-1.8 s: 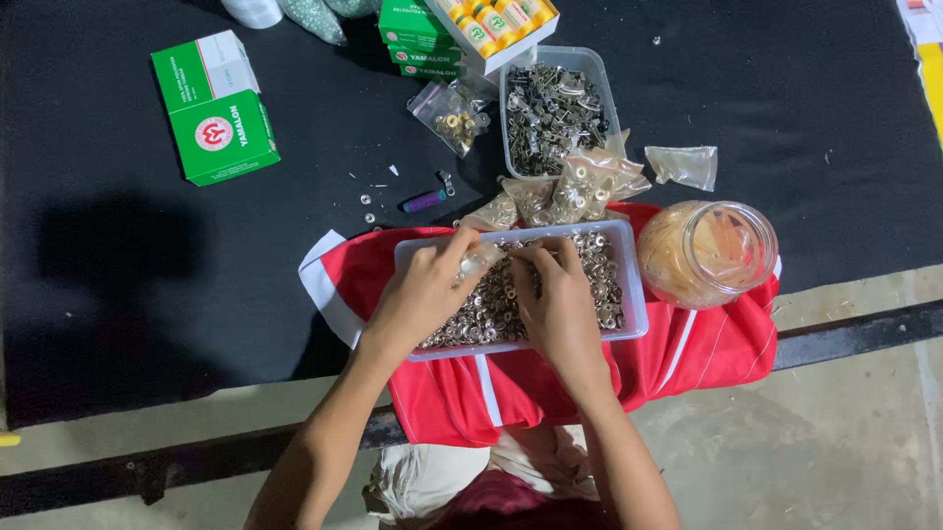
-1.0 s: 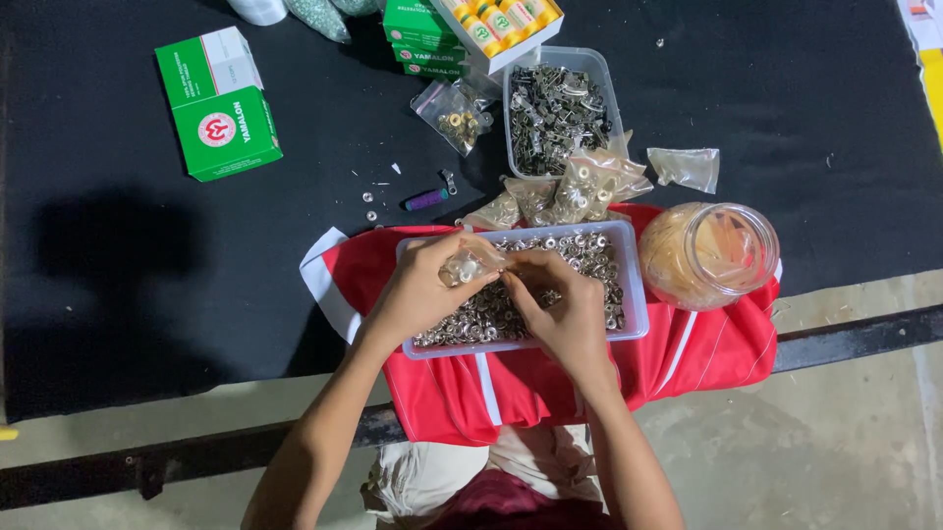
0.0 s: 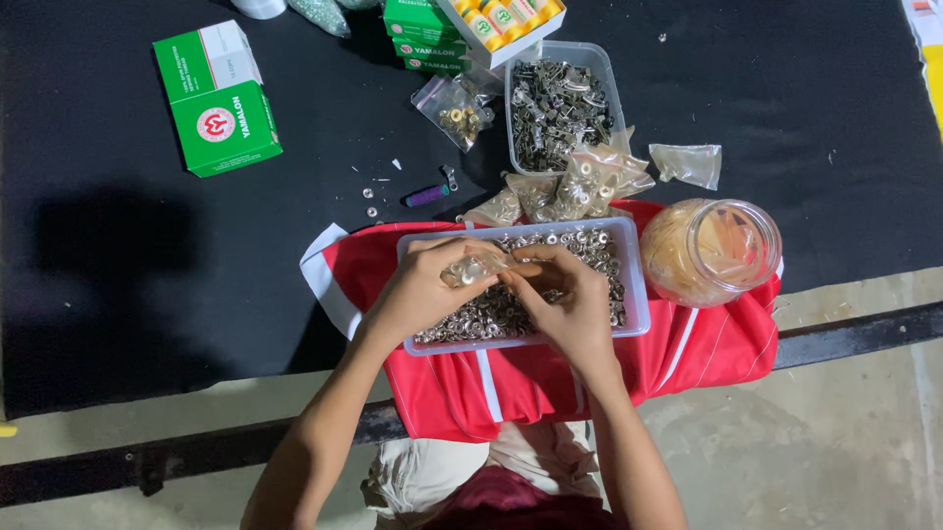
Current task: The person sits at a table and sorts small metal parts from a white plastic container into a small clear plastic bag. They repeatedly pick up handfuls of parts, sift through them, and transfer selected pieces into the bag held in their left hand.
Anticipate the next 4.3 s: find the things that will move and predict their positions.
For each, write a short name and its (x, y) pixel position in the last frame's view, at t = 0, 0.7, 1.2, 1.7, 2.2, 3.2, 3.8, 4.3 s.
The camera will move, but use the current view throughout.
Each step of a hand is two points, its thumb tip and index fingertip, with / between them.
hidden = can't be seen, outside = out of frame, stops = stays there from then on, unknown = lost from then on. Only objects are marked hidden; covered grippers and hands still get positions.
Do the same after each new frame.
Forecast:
right hand: (507, 276)/(514, 251) (509, 281)/(518, 257) (510, 285)/(523, 264) (523, 277)/(505, 271) (499, 286)/(497, 273) (505, 274)/(508, 263) (510, 276)/(508, 264) (518, 267)/(513, 259)

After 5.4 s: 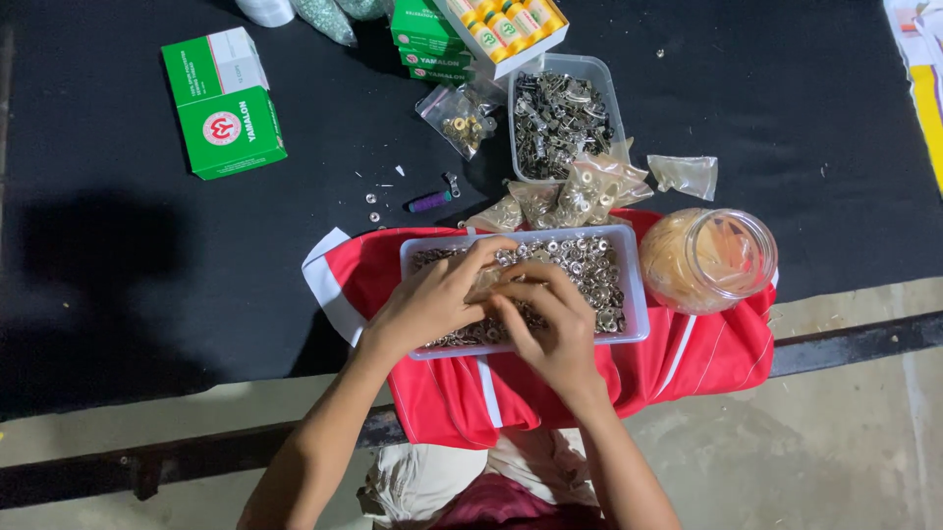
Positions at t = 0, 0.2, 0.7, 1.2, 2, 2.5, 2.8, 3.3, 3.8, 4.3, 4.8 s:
small clear plastic bag of metal parts: (485, 284) (485, 274) (472, 260) (466, 258) (478, 259) (476, 257) (475, 270) (479, 279) (475, 276) (475, 292) (472, 284)
left hand: (491, 307)/(509, 244) (487, 281)/(502, 258) (488, 260)/(484, 268) (487, 255)/(490, 257) (493, 270)/(492, 242) (482, 258)/(494, 255) (485, 270)/(498, 265) (500, 286)/(514, 274) (497, 275)/(515, 263) (487, 312)/(504, 280) (495, 294)/(501, 280)
right hand: (497, 296)/(496, 291) (532, 279)/(531, 274) (520, 287)/(535, 262) (517, 282)/(531, 247) (494, 311)/(529, 247) (509, 302)/(521, 254) (499, 317)/(513, 254) (514, 312)/(516, 259) (519, 300)/(514, 262) (516, 316)/(516, 283) (517, 296)/(509, 285)

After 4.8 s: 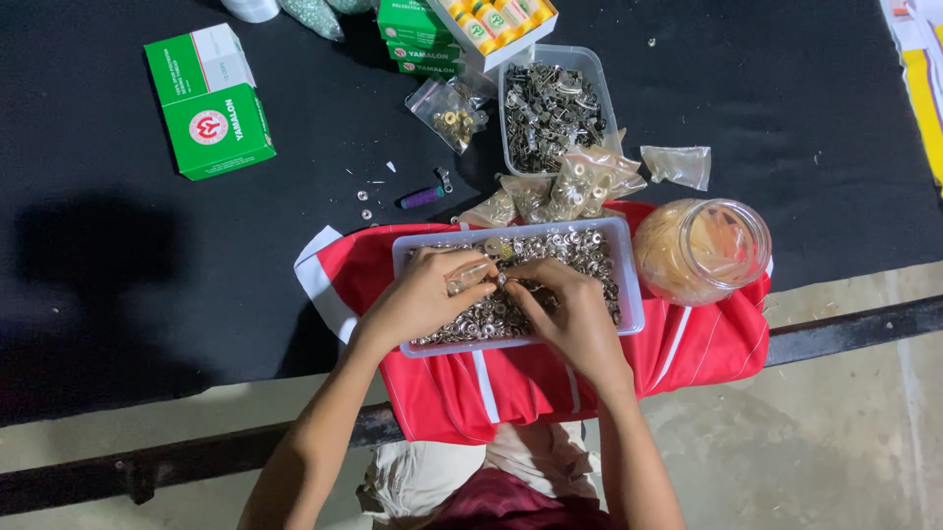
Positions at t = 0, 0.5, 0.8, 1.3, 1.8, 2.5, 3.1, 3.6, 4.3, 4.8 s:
small clear plastic bag of metal parts: (466, 278) (451, 256) (447, 254) (447, 254) (452, 246) (455, 262) (466, 274) (458, 271) (469, 278) (463, 266)
left hand: (489, 288)/(495, 274) (475, 258)/(487, 240) (469, 254)/(482, 243) (469, 245)/(478, 237) (461, 242)/(468, 249) (473, 253)/(481, 253) (478, 261)/(480, 270) (489, 272)/(498, 254) (463, 305)/(485, 242) (482, 261)/(492, 256)
right hand: (512, 289)/(503, 278) (531, 290)/(515, 258) (514, 303)/(507, 280) (482, 308)/(474, 294) (525, 316)/(536, 286) (489, 274)/(484, 258) (493, 282)/(490, 262) (501, 274)/(497, 265) (472, 300)/(478, 290) (530, 276)/(538, 251)

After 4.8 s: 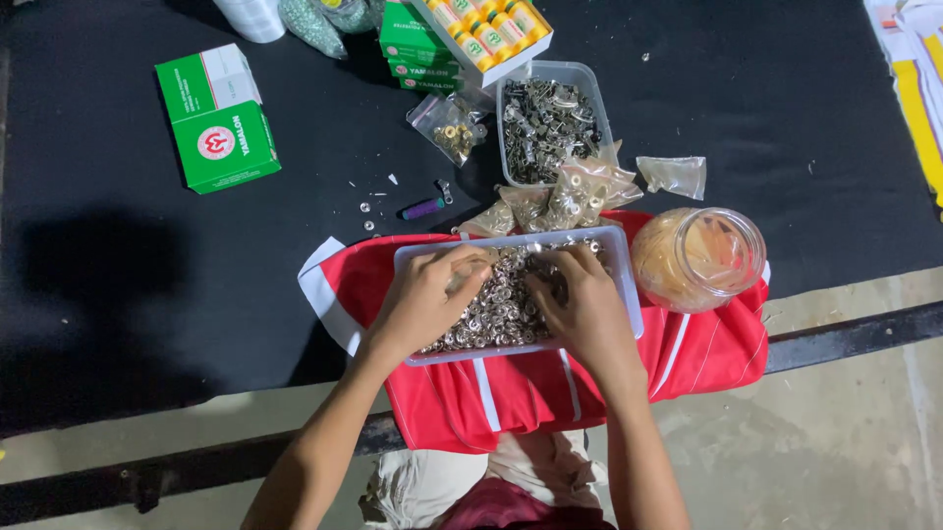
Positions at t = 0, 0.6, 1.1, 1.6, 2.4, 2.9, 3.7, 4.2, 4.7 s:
small clear plastic bag of metal parts: (464, 274) (471, 273) (473, 277) (482, 276) (491, 278) (490, 276) (485, 274) (460, 276) (458, 274)
left hand: (483, 268)/(493, 264) (490, 278)/(495, 264) (490, 279)/(493, 269) (492, 285)/(508, 259) (492, 290)/(508, 269) (490, 290)/(507, 271) (488, 288)/(505, 257) (490, 275)/(498, 251) (484, 273)/(495, 261)
right hand: (530, 283)/(538, 259) (535, 267)/(532, 246) (538, 265)/(528, 245) (523, 265)/(517, 250) (529, 262)/(527, 249) (522, 265)/(529, 254) (516, 263)/(522, 253) (499, 284)/(493, 267) (504, 293)/(503, 254)

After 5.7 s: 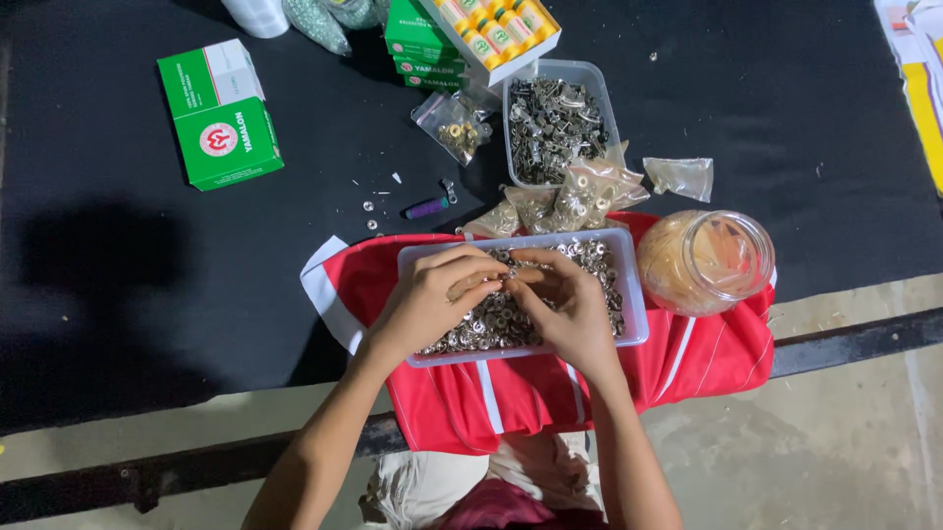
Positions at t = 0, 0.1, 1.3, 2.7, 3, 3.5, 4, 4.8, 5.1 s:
small silver metal ring: (513, 272) (508, 274) (517, 266) (504, 278) (503, 280) (505, 280) (508, 276) (500, 287) (510, 286)
left hand: (496, 279)/(507, 270) (496, 280)/(505, 271) (480, 271)/(502, 255) (494, 289)/(501, 280) (495, 288)/(503, 281) (494, 290)/(502, 283) (498, 282)/(510, 274) (495, 299)/(495, 274) (501, 300)/(499, 271)
right hand: (510, 287)/(512, 254) (508, 288)/(510, 254) (522, 275)/(528, 253) (507, 287)/(508, 267) (504, 288)/(501, 272) (506, 288)/(501, 273) (529, 276)/(522, 266) (506, 290)/(497, 281) (517, 284)/(515, 277)

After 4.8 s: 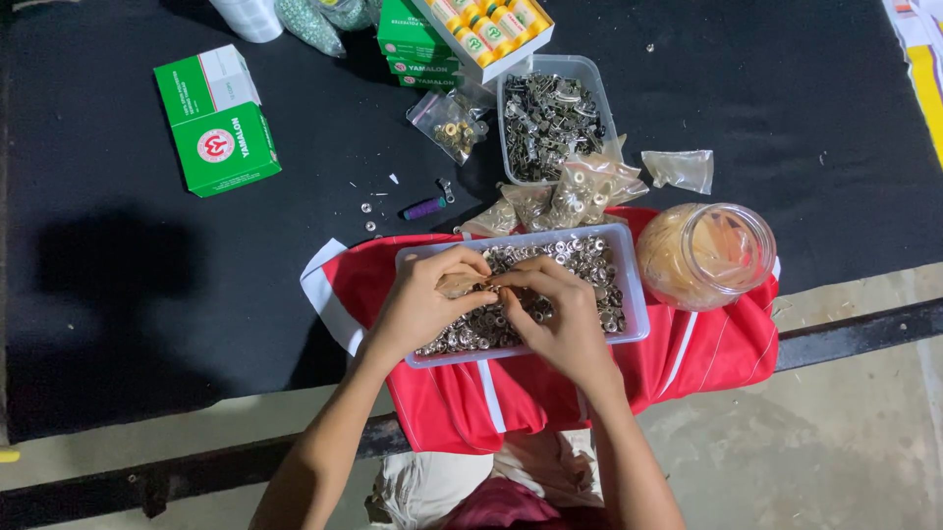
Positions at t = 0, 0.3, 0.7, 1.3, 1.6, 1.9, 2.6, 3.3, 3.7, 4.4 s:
small clear plastic bag of metal parts: (460, 281) (460, 283) (467, 295) (479, 288) (469, 280) (470, 277) (463, 269) (473, 292) (472, 296) (473, 309)
small silver metal ring: (495, 287) (506, 287) (479, 301) hidden hidden hidden hidden hidden hidden hidden
left hand: (492, 299)/(490, 274) (497, 301)/(494, 271) (492, 316)/(488, 287) (493, 306)/(501, 277) (501, 294)/(488, 272) (498, 289)/(486, 262) (483, 280)/(488, 258) (489, 299)/(493, 285) (488, 302)/(499, 289) (489, 324)/(505, 300)
right hand: (501, 290)/(492, 282) (512, 285)/(510, 277) (485, 301)/(479, 295) (528, 279)/(525, 262) (523, 294)/(530, 272) (505, 306)/(514, 258) (511, 308)/(506, 258) (516, 309)/(507, 261) (517, 307)/(511, 280) (505, 334)/(507, 295)

